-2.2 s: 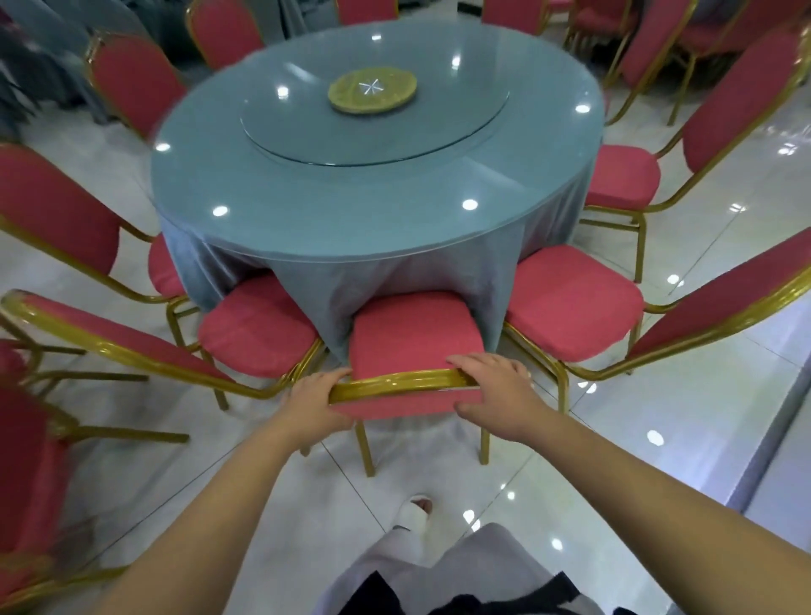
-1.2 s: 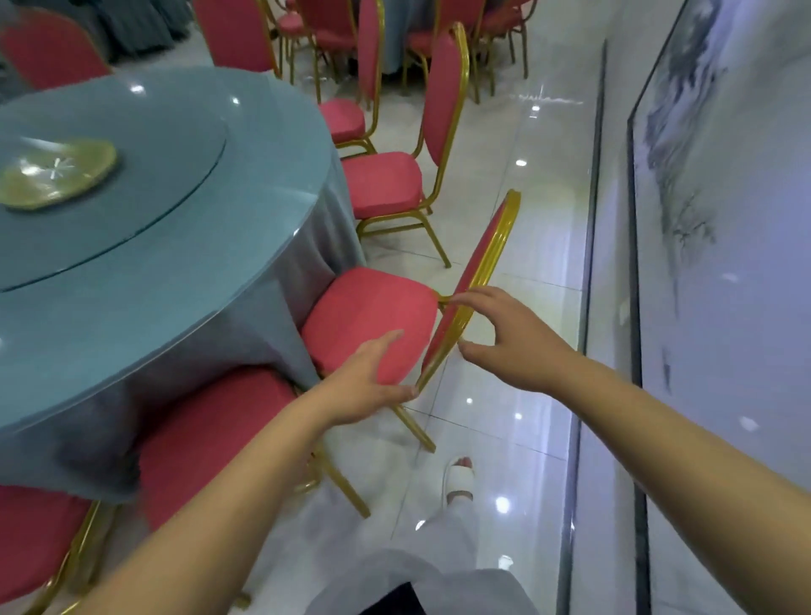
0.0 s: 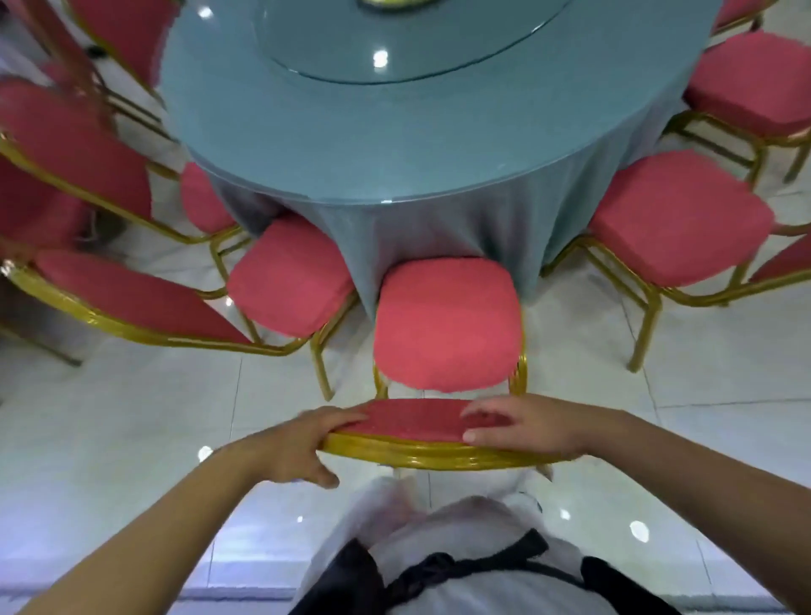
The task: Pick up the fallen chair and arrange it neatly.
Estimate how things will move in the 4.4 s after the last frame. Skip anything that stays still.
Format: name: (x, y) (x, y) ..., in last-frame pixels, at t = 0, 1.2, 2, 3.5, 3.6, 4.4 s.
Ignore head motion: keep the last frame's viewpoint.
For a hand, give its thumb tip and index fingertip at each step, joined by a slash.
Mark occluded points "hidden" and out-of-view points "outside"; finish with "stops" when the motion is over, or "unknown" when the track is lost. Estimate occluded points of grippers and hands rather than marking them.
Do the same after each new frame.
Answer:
red banquet chair with gold frame: (446, 361) (458, 327) (474, 324) stops
red banquet chair with gold frame: (697, 228) (697, 228) (697, 228) (760, 216) (751, 216) (707, 264)
left hand: (338, 486)/(369, 420) (394, 403)/(423, 382) (563, 370)/(536, 311) outside outside outside
right hand: (459, 440)/(456, 421) (567, 381)/(516, 373) (642, 402)/(637, 340) outside outside outside

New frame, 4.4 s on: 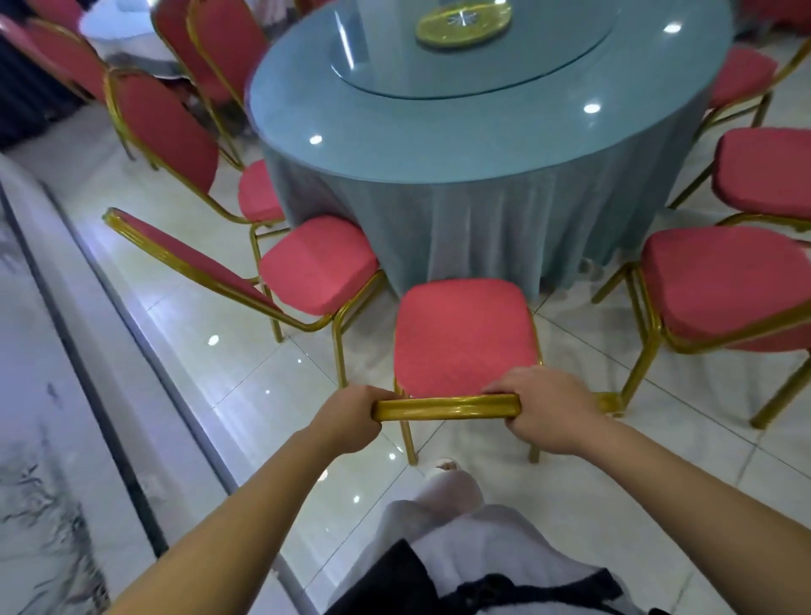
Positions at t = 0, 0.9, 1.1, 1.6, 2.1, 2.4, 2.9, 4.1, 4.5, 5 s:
red banquet chair with gold frame: (463, 355) (458, 296) (462, 300) (464, 291) (472, 283) (459, 298) stops
red banquet chair with gold frame: (732, 294) (732, 294) (732, 294) (732, 294) (732, 294) (732, 294) (732, 294) (773, 300) (779, 304) (773, 294)
left hand: (379, 412)/(405, 399) (384, 314)/(393, 318) (391, 315)/(408, 317) (395, 305)/(403, 304) (475, 283)/(479, 245) (639, 292)/(648, 231) outside outside outside outside
right hand: (507, 412)/(473, 387) (492, 296)/(473, 296) (499, 300)/(474, 299) (508, 287)/(485, 288) (514, 300)/(524, 242) (692, 312)/(726, 253) outside outside outside outside

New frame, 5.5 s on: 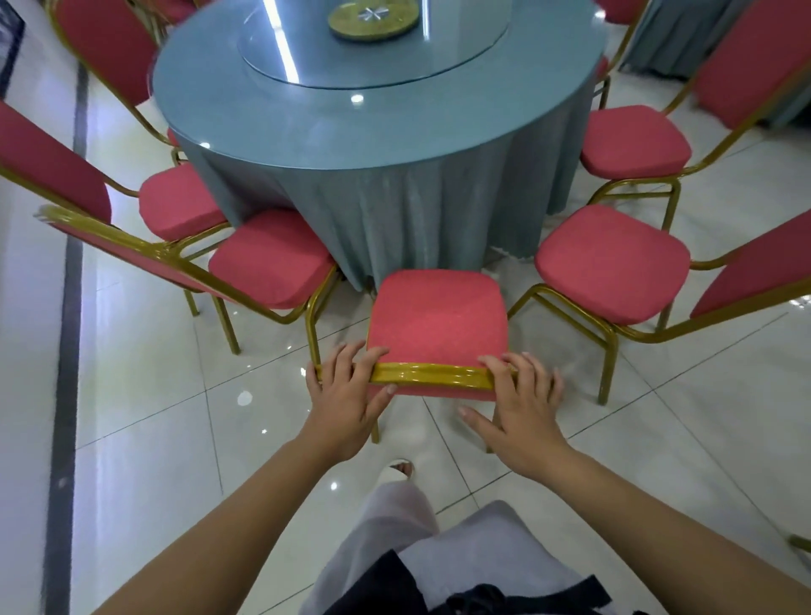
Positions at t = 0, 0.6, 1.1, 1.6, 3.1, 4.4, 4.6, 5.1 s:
red banquet chair with gold frame: (437, 336) (425, 280) (425, 273) (428, 269) (390, 300) stops
red banquet chair with gold frame: (640, 266) (640, 266) (640, 266) (640, 266) (640, 266) (597, 221) (592, 227) (575, 217)
left hand: (389, 380)/(384, 349) (388, 275)/(388, 258) (391, 269)/(388, 248) (450, 265)/(430, 223) outside (755, 181)/(758, 172) (748, 182)/(739, 176) (719, 174)/(714, 164)
right hand: (461, 404)/(481, 360) (458, 293)/(474, 235) (453, 301)/(481, 233) (521, 294)/(524, 238) outside (797, 149)/(803, 144) (784, 156)/(801, 141) (761, 144)/(768, 133)

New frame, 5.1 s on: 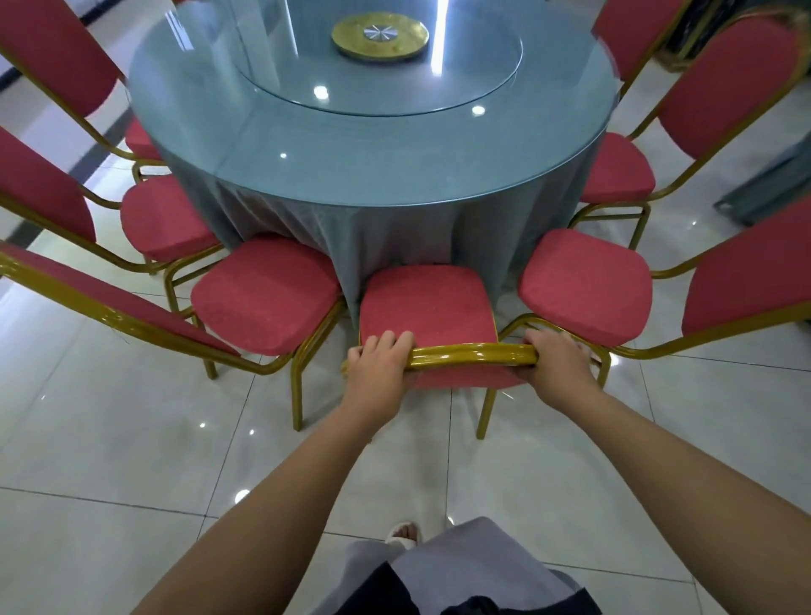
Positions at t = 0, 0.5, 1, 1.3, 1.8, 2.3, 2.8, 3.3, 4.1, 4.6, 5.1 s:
red banquet chair with gold frame: (431, 327) (447, 324) (475, 317) stops
red banquet chair with gold frame: (621, 289) (621, 289) (621, 289) (621, 289) (638, 280) (619, 281) (634, 289) (609, 272) (593, 254) stops
left hand: (416, 368)/(408, 354) (478, 385)/(457, 320) outside/(789, 388) outside outside outside outside outside (789, 232)/(798, 225) outside outside
right hand: (513, 366)/(518, 358) (555, 396)/(558, 332) outside outside outside outside outside outside outside outside outside

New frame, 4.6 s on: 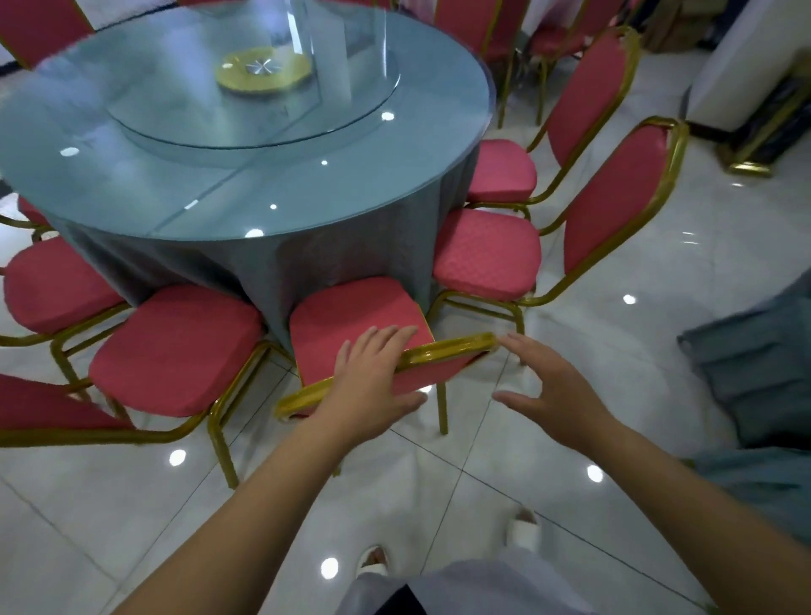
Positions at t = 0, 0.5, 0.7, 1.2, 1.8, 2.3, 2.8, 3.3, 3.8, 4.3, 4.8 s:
red banquet chair with gold frame: (526, 243) (526, 243) (526, 243) (526, 243) (526, 236) (516, 241) (528, 248) (493, 248) (490, 258) (490, 250) (480, 268)
left hand: (425, 392)/(413, 323) (612, 320)/(595, 265) (658, 298)/(631, 246) (709, 183)/(686, 144) (677, 159)/(640, 134) (678, 191)/(670, 182) (690, 195)/(687, 189) (637, 196)/(631, 193) (633, 201)/(626, 199) (665, 163)/(626, 158) (687, 91)/(659, 78)
right hand: (494, 396)/(498, 339) (658, 341)/(667, 292) (703, 302)/(720, 250) (735, 160)/(741, 118) (677, 136)/(649, 115) (675, 138)/(679, 135) (692, 150)/(696, 146) (652, 146)/(660, 141) (647, 153)/(651, 149) (658, 142)/(634, 130) (691, 80)/(673, 66)

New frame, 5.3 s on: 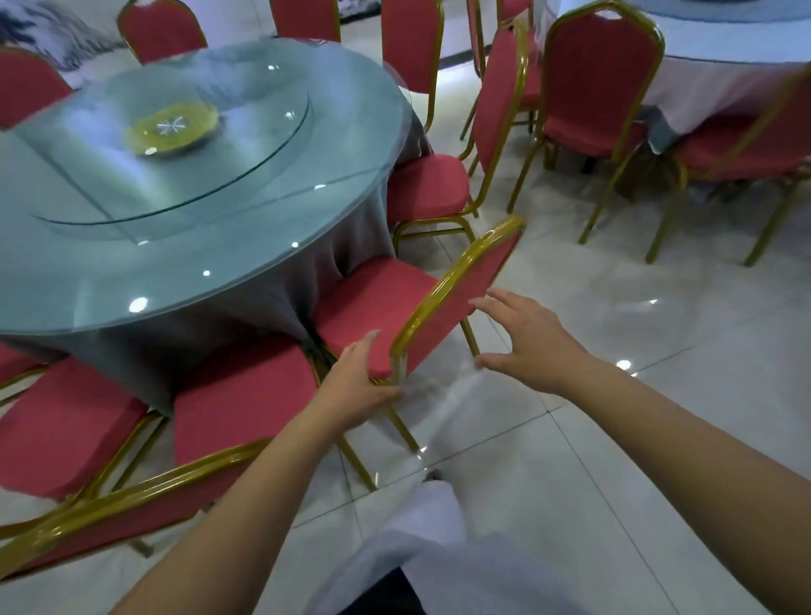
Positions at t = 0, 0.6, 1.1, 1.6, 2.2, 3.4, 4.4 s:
red banquet chair with gold frame: (228, 431) (228, 431) (228, 431) (228, 431) (228, 431) (222, 431) (94, 465)
red banquet chair with gold frame: (405, 311) (399, 317) (424, 314) (401, 288) (415, 282) stops
left hand: (404, 391)/(377, 327) (419, 338)/(423, 310) (478, 320)/(484, 300) (461, 270)/(439, 256) (272, 416)/(204, 375) (127, 522)/(57, 481) (51, 508)/(29, 455)
right hand: (474, 357)/(471, 297) (489, 252)/(485, 245) (541, 240)/(544, 242) (511, 194)/(492, 205) (345, 405)/(307, 354) (236, 460)/(236, 462) outside

